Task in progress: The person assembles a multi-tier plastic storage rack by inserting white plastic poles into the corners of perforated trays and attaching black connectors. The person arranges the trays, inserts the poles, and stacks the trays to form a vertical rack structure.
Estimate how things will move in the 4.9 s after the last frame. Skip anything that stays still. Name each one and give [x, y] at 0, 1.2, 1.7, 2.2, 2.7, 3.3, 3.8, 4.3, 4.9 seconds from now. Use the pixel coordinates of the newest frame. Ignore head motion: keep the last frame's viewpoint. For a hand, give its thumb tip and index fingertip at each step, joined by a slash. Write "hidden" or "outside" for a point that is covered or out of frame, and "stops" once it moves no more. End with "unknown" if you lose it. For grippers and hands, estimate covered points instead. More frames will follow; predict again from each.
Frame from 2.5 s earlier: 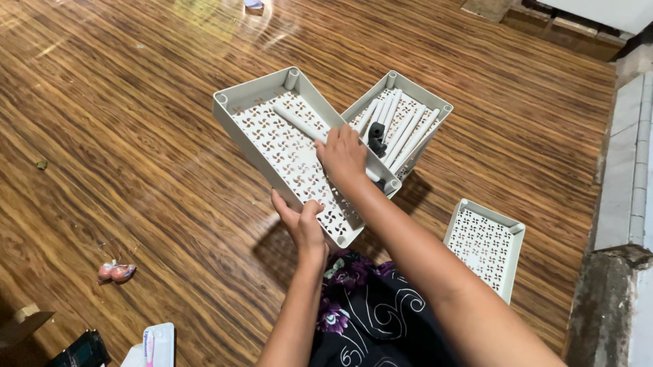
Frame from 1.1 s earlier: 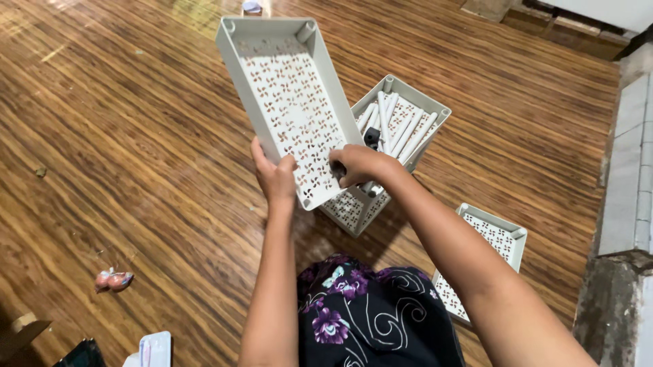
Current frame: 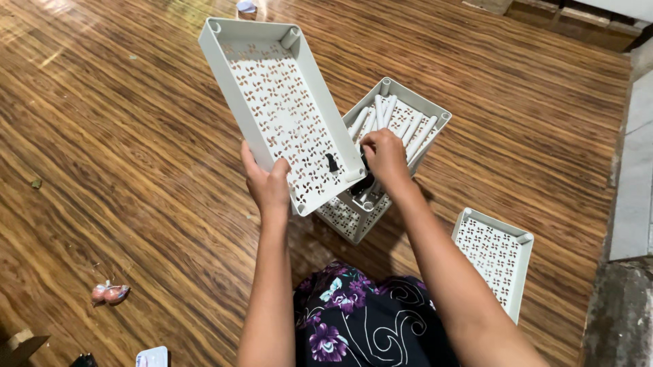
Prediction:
white perforated tray: [284, 117] [277, 103] [270, 120] [257, 166] [436, 170] [478, 247] [435, 232] [413, 274] [467, 242]
white perforated tray: [490, 263] [490, 263] [490, 263] [490, 263] [490, 263] [490, 263] [494, 274] [529, 282] [529, 282]
white plastic pole: [380, 117] [380, 117] [380, 117] [380, 117] [380, 117] [380, 117] [380, 117] [375, 128] [521, 227]
small black connector: [332, 162] [346, 148] [351, 143] hidden hidden [345, 161] stops
left hand: [283, 161]/[246, 140] [306, 177]/[261, 153] [293, 184]/[251, 161] [251, 221]/[227, 187] [399, 205]/[386, 160] [443, 247]/[438, 234] [399, 227]/[399, 227] [382, 249]/[383, 245] [427, 233]/[424, 232]
right hand: [362, 147]/[358, 143] [339, 153]/[346, 140] [351, 147]/[351, 138] [418, 139]/[410, 138] [480, 222]/[469, 216] [517, 293]/[514, 288] [491, 302]/[529, 298] [375, 168]/[381, 160] [608, 240]/[587, 235]

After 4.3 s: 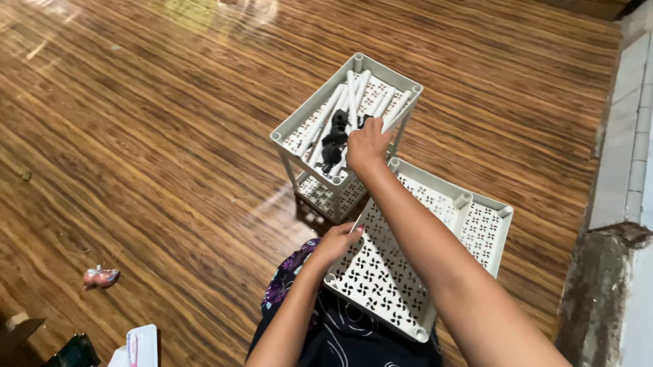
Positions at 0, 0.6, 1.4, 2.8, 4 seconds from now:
white perforated tray: [393, 255] [447, 223] [469, 209] [449, 207] [433, 215]
white perforated tray: [480, 240] [480, 240] [480, 240] [522, 226] [530, 230]
white plastic pole: [353, 110] [496, 204] [518, 279] [397, 215] [403, 229]
left hand: [362, 231]/[365, 228] [406, 214]/[405, 213] [441, 199]/[432, 195] [413, 197]/[417, 203] [420, 231]/[416, 234]
right hand: [353, 150]/[359, 143] [582, 214]/[561, 210] outside/[594, 283] [496, 276]/[525, 279] [453, 171]/[474, 152]

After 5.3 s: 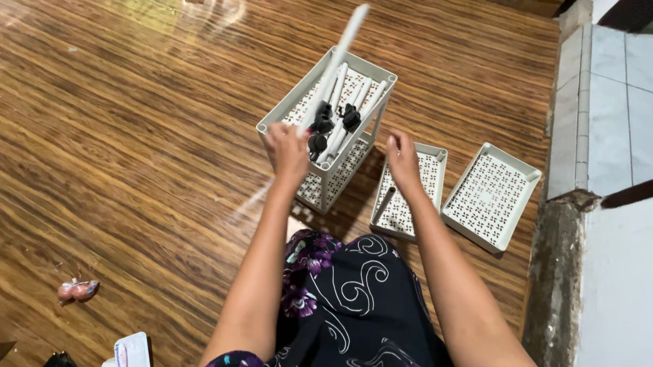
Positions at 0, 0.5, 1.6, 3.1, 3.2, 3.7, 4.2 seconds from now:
white plastic pole: [384, 206] [387, 203] hidden [387, 192] [376, 204] stops
white plastic pole: [333, 69] [483, 165] [471, 223] [456, 217] [450, 217] [522, 230] [522, 230]
left hand: [307, 133]/[303, 138] [394, 194]/[394, 175] [419, 195]/[422, 184] [401, 163]/[403, 154] [377, 155]/[380, 147] [320, 154]/[317, 136] [318, 149]/[308, 119]
right hand: [388, 137]/[392, 130] [455, 169]/[456, 173] [453, 222]/[455, 221] [446, 175]/[458, 172] [443, 181]/[458, 176] [339, 148]/[338, 143] [327, 150]/[321, 143]

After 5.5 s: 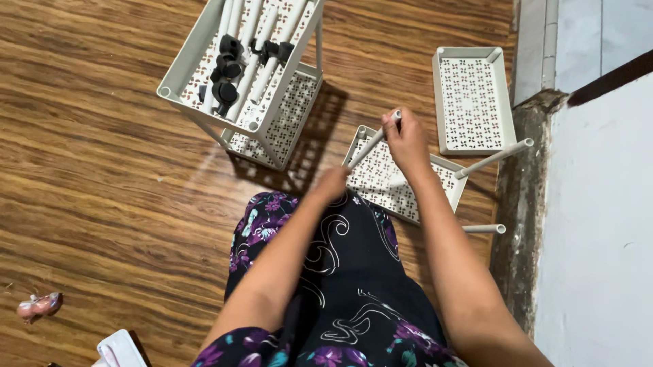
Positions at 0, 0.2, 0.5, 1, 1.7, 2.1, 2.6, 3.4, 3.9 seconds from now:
white plastic pole: [372, 143] [355, 160] [356, 156] [352, 126] hidden hidden [341, 132] stops
white plastic pole: hidden hidden hidden hidden hidden hidden hidden [322, 12] [412, 84]
left hand: [344, 178]/[351, 172] [323, 177]/[326, 174] [332, 176]/[336, 176] [342, 143]/[348, 123] [347, 129]/[344, 106] [331, 159]/[332, 152] [223, 96]/[203, 67] [314, 69]/[309, 58] [358, 98]/[362, 91]
right hand: [383, 114]/[390, 119] [363, 134]/[369, 137] [364, 138]/[369, 140] [350, 113]/[357, 108] [305, 81]/[318, 49] [314, 104]/[320, 87] [244, 110]/[238, 105] outside [419, 76]/[423, 78]

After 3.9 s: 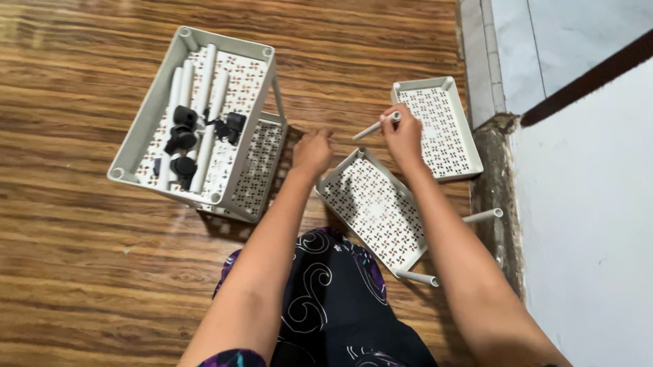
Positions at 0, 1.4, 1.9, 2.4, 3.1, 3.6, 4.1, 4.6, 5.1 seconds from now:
white perforated tray: [377, 211] [377, 211] [377, 211] [377, 211] [349, 154] [343, 172] stops
white perforated tray: [437, 129] [437, 129] [437, 129] [437, 129] [437, 129] [433, 132] [427, 151] [436, 87] [363, 109]
white plastic pole: [416, 276] [416, 276] [416, 276] [416, 276] [309, 179] [308, 176] [311, 178] [321, 189] [322, 188]
white plastic pole: [477, 217] [477, 217] [477, 217] [477, 217] [390, 189] stops
white plastic pole: [375, 126] [382, 82] [382, 82] [382, 82] [382, 82] [382, 82] [382, 82] [382, 82] hidden
left hand: [326, 139]/[328, 131] [324, 143]/[329, 134] [329, 144]/[330, 132] [402, 206]/[378, 180] [312, 170]/[310, 163] [306, 168]/[306, 163] [307, 177]/[309, 170] [314, 195]/[318, 182] [317, 193]/[319, 181]
right hand: [383, 115]/[386, 116] [353, 44]/[367, 33] [357, 68]/[366, 57] [467, 190]/[476, 173] [396, 179]/[390, 168] [412, 192]/[413, 173] [402, 181]/[405, 171] [375, 162]/[387, 152] [323, 191]/[332, 178]

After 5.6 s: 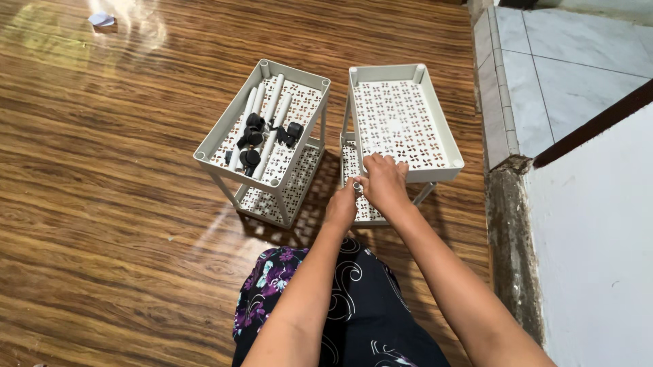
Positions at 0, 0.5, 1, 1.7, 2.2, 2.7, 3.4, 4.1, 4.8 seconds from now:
white perforated tray: [367, 186] [367, 186] [367, 186] [367, 186] [367, 186] [367, 186] [367, 186] [380, 200] [408, 103]
white perforated tray: [400, 122] [393, 125] [391, 127] [397, 122] [393, 119] [390, 122] [389, 128] [389, 131] [404, 186]
white plastic pole: [345, 116] [345, 116] [345, 116] hidden hidden hidden hidden hidden [377, 96]
left hand: [348, 200]/[354, 183] [351, 194]/[353, 182] [355, 193]/[352, 187] [422, 179]/[438, 158] [409, 181]/[441, 159] [407, 186]/[418, 153] [391, 97]/[368, 54] [353, 154]/[348, 154] [363, 185]/[364, 170]
right hand: [358, 179]/[366, 171] [350, 179]/[358, 169] [365, 185]/[359, 169] [431, 197]/[431, 181] [441, 175]/[434, 168] [427, 129]/[458, 110] [428, 143]/[463, 128] [424, 148]/[418, 157] [441, 181]/[445, 165]

